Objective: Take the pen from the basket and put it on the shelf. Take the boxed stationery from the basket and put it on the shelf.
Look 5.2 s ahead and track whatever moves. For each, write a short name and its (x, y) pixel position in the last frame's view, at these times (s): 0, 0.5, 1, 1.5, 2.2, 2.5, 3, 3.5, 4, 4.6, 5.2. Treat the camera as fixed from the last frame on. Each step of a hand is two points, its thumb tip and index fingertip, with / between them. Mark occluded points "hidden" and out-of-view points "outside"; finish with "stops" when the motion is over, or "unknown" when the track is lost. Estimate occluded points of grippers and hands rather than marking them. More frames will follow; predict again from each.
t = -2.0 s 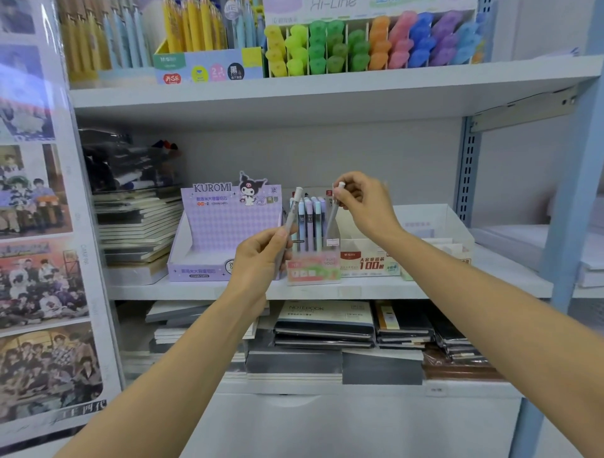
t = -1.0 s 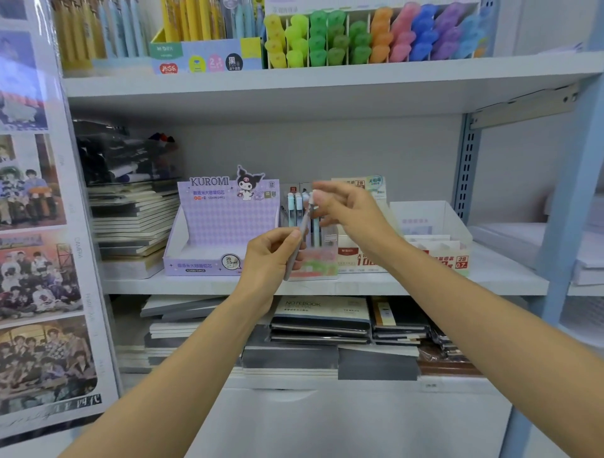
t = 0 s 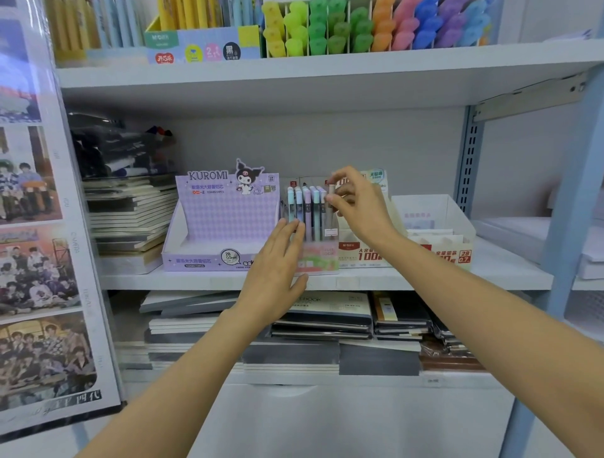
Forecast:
lilac pen: hidden hidden hidden hidden outside outside outside outside outside (286, 426) (225, 276)
black and purple lead box: hidden hidden hidden hidden hidden hidden hidden hidden outside outside (290, 305)
clear lead case with green cap: hidden hidden hidden hidden hidden hidden hidden hidden outside (289, 443) (216, 288)
left hand: (307, 268)/(301, 219) (320, 317)/(325, 291) outside outside outside outside outside outside outside (300, 449)/outside (230, 297)/(232, 309)
right hand: (327, 196)/(328, 184) (369, 296)/(365, 287) outside outside outside outside outside outside outside outside/(330, 452) (293, 284)/(292, 271)

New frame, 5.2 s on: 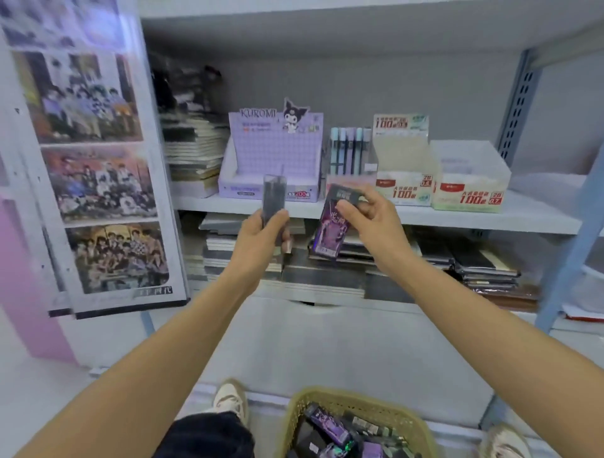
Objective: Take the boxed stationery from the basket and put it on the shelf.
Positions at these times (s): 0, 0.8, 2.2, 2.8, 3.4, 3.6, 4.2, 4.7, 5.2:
lilac pen: (281, 194) hidden (209, 159) (240, 152) (366, 122) (361, 138) (341, 142) (342, 148) hidden
black and purple lead box: (334, 222) (282, 160) (243, 160) stops
clear lead case with green cap: (274, 203) (221, 168) (212, 172) (247, 163) (304, 162) (307, 161) (309, 165) (307, 164) (316, 165)
left hand: (284, 211)/(285, 222) (227, 172)/(237, 177) (218, 173)/(223, 173) (255, 168)/(258, 173) (313, 162)/(313, 170) (311, 165)/(319, 164) (315, 176)/(320, 172) (312, 176)/(317, 172) (319, 173)/(319, 167)
right hand: (338, 204)/(338, 193) (283, 143)/(284, 139) (241, 147)/(239, 138) (252, 131)/(247, 135) (401, 86)/(389, 92) (386, 104)/(376, 111) (351, 114)/(343, 123) (345, 122)/(340, 119) (337, 131)/(327, 113)

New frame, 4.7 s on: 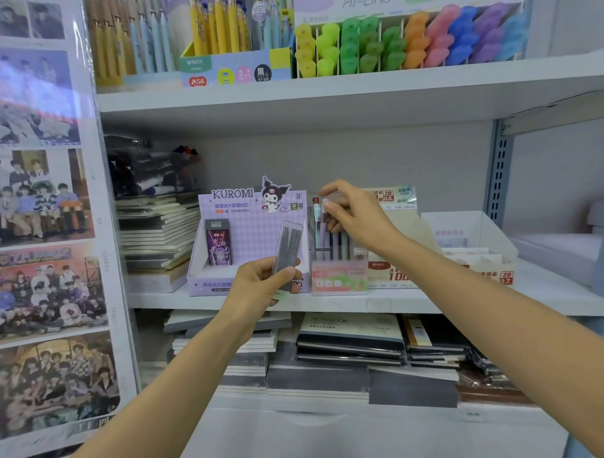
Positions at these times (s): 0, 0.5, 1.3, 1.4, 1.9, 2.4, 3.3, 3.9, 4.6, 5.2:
clear lead case with green cap: (287, 253) (296, 255) (418, 264) (427, 237) (451, 217) (435, 234) stops
left hand: (294, 267)/(299, 261) (301, 265)/(300, 257) (413, 249)/(417, 264) (418, 253)/(413, 250) (415, 284)/(414, 247) (418, 285)/(418, 247) outside outside outside outside
right hand: (326, 202)/(321, 199) (319, 216)/(306, 197) (405, 237)/(393, 221) (433, 211)/(429, 198) (459, 202)/(462, 195) (444, 217)/(438, 204) outside outside outside outside

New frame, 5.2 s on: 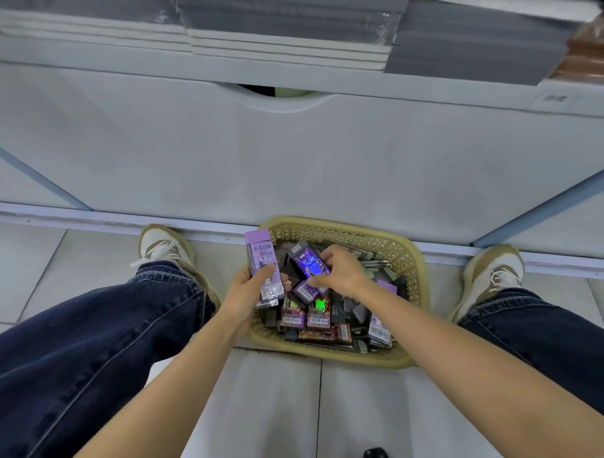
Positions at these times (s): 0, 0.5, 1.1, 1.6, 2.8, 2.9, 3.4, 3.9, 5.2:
lilac Kuromi lead box: (264, 265) (284, 219) hidden hidden hidden hidden hidden hidden hidden
lilac Kuromi lead box: (258, 276) (274, 232) hidden hidden hidden hidden hidden hidden hidden
black and purple holographic lead box: (311, 265) (313, 201) hidden hidden hidden hidden hidden hidden hidden
left hand: (273, 265)/(278, 264) (319, 239)/(317, 222) unknown
right hand: (307, 279)/(320, 260) (309, 214)/(320, 207) unknown

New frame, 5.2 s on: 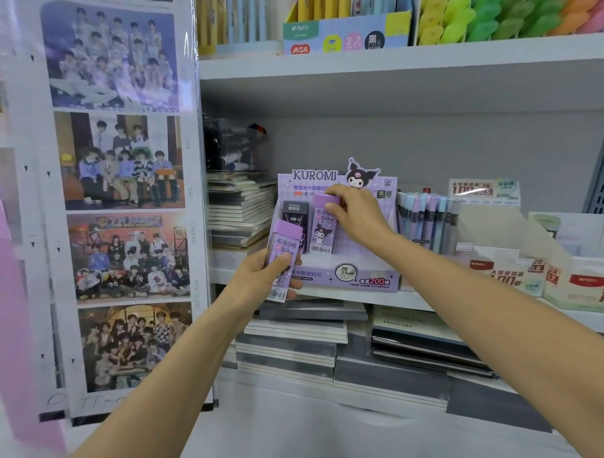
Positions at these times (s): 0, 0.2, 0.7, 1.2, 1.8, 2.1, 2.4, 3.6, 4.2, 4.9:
lilac Kuromi lead box: (281, 261) (282, 261) (286, 251) (345, 201) (322, 225) (320, 229) (321, 233) stops
left hand: (288, 253)/(299, 254) (288, 253)/(298, 254) (293, 244)/(301, 247) (317, 281)/(315, 248) (315, 302)/(321, 258) (314, 303)/(320, 260) (317, 301)/(321, 257) outside outside outside
right hand: (328, 204)/(327, 194) (324, 211)/(320, 194) (307, 206)/(304, 193) (357, 175)/(355, 179) (319, 201)/(317, 198) (324, 210)/(319, 192) (327, 223)/(322, 194) outside outside outside

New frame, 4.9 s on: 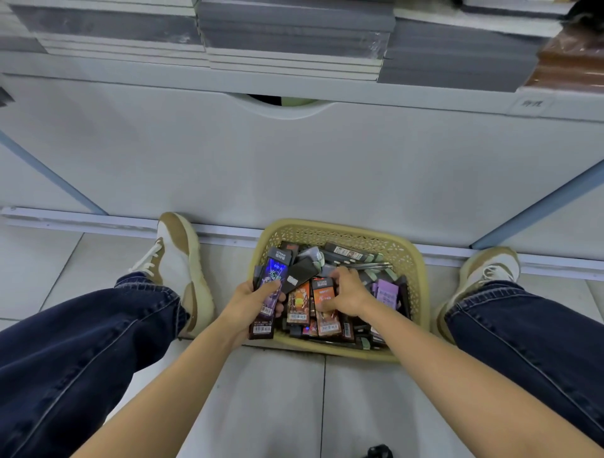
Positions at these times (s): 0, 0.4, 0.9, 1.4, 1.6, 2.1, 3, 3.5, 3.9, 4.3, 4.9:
black and violet holographic lead box: (272, 281) (269, 238) hidden outside outside outside outside outside outside hidden hidden
black lead box: (263, 307) (258, 258) outside outside outside outside outside outside outside outside hidden
orange holographic lead box: (326, 307) (318, 242) hidden hidden hidden hidden hidden hidden hidden hidden hidden
left hand: (279, 282)/(282, 286) (280, 238)/(284, 239) unknown
right hand: (316, 306)/(329, 275) (321, 215)/(320, 201) unknown

